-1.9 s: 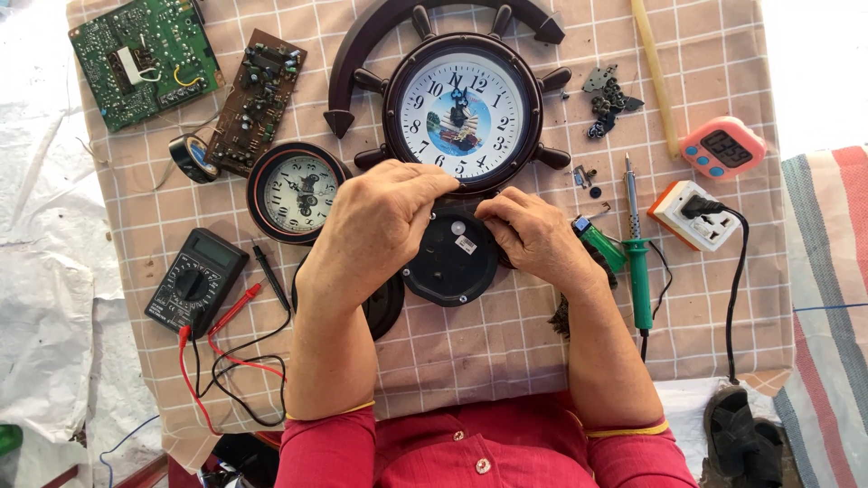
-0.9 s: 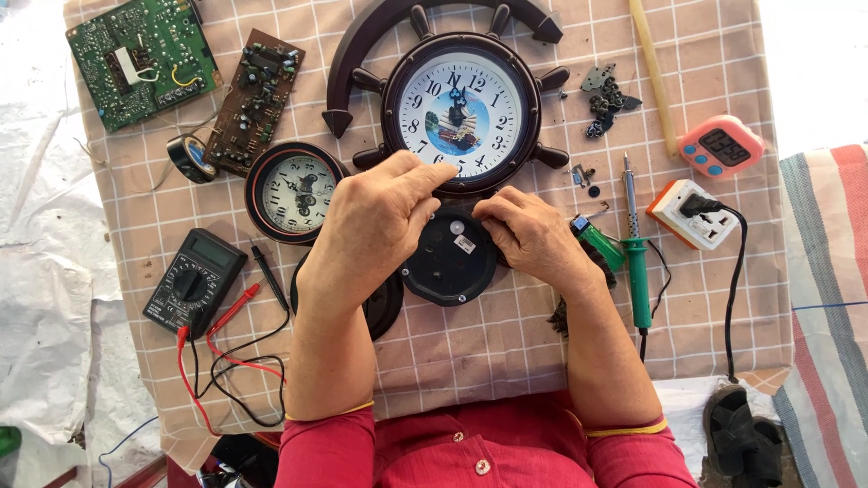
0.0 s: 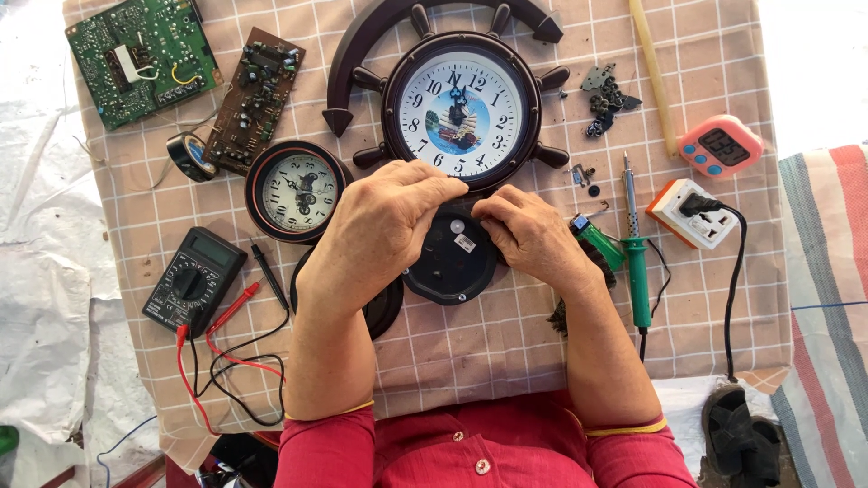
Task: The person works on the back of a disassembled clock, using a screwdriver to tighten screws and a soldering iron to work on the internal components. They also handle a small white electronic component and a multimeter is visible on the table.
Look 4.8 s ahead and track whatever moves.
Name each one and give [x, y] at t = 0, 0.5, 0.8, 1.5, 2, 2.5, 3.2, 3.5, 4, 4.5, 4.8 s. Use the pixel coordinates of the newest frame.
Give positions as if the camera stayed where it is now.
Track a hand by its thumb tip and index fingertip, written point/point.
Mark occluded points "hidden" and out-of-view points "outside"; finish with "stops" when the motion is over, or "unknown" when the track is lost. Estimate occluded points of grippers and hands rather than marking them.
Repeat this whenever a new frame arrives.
left hand: [437, 198]/[463, 184] [443, 195]/[460, 184] [438, 201]/[460, 186] [438, 201]/[460, 182] [434, 202]/[465, 181] [441, 205]/[463, 178] [446, 200]/[467, 183] [433, 203]/[470, 183] [446, 202]/[472, 190] [433, 208]/[476, 180] [450, 205]/[482, 185]

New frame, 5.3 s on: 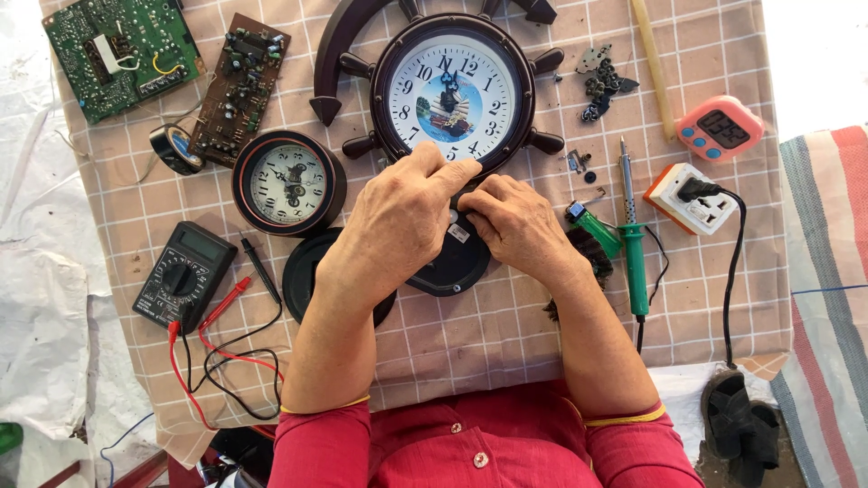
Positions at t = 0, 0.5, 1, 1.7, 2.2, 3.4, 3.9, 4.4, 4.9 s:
left hand: [441, 200]/[473, 170] [438, 203]/[473, 177] [444, 209]/[480, 172] [459, 227]/[496, 199] [458, 220]/[493, 197] [452, 226]/[482, 219] [448, 223]/[478, 216] [463, 222]/[472, 215] [456, 221]/[469, 218]
right hand: [467, 214]/[463, 205] [465, 212]/[457, 209] [443, 234]/[435, 232] [455, 249]/[458, 257] [480, 226]/[475, 235] [461, 232]/[463, 234] [462, 229]/[462, 228] [464, 227]/[471, 229] [467, 227]/[470, 229]

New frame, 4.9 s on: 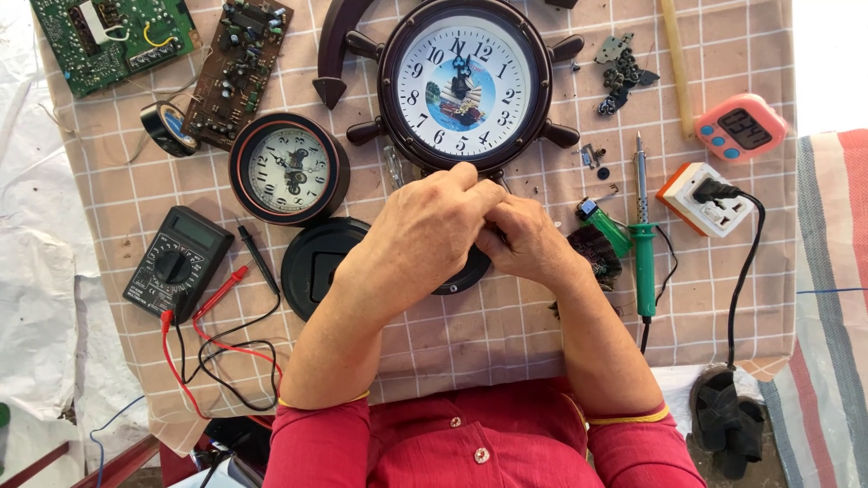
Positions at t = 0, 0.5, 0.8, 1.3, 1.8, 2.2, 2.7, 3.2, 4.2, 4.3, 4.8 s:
small screwdriver with red and clear handle: hidden hidden hidden hidden hidden hidden hidden hidden [513, 356] [515, 368] [475, 381]
left hand: [468, 217]/[481, 214] [486, 220]/[486, 207] [462, 220]/[489, 216] [463, 220]/[493, 216] [466, 226]/[494, 218] [463, 222]/[489, 218] [464, 228]/[505, 212] [520, 240]/[542, 201] [460, 355]/[444, 341] [452, 363]/[435, 345] [435, 381]/[447, 376]
right hand: [477, 221]/[480, 224] [475, 221]/[474, 220] [475, 225]/[473, 225] [473, 225]/[474, 228] [468, 229]/[485, 237] [471, 227]/[477, 230] [475, 225]/[487, 232] [485, 223]/[485, 215] [487, 375]/[493, 377] [487, 379]/[494, 380] [491, 397]/[480, 366]

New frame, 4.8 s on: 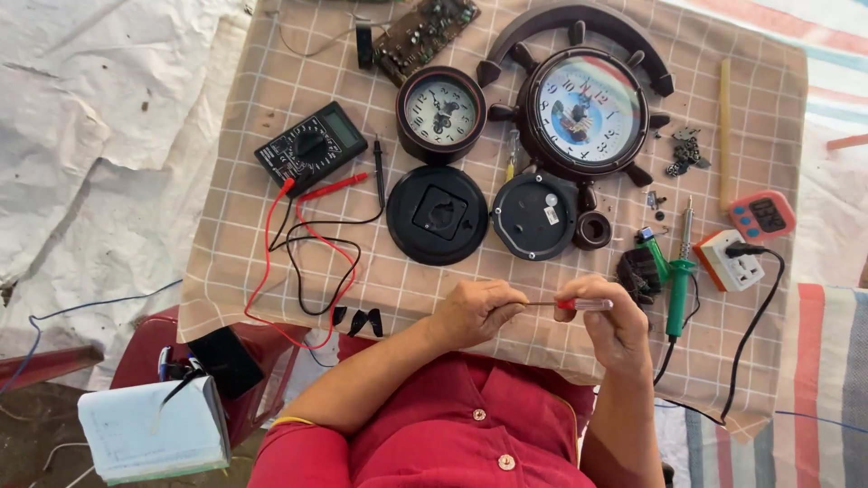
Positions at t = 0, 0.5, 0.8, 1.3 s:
small screwdriver with red and clear handle: [566, 305] [621, 254] [604, 245] [581, 245]
right hand: [586, 313]/[574, 292] [654, 253]/[648, 243] [636, 243]/[629, 235] [585, 246]/[584, 241]

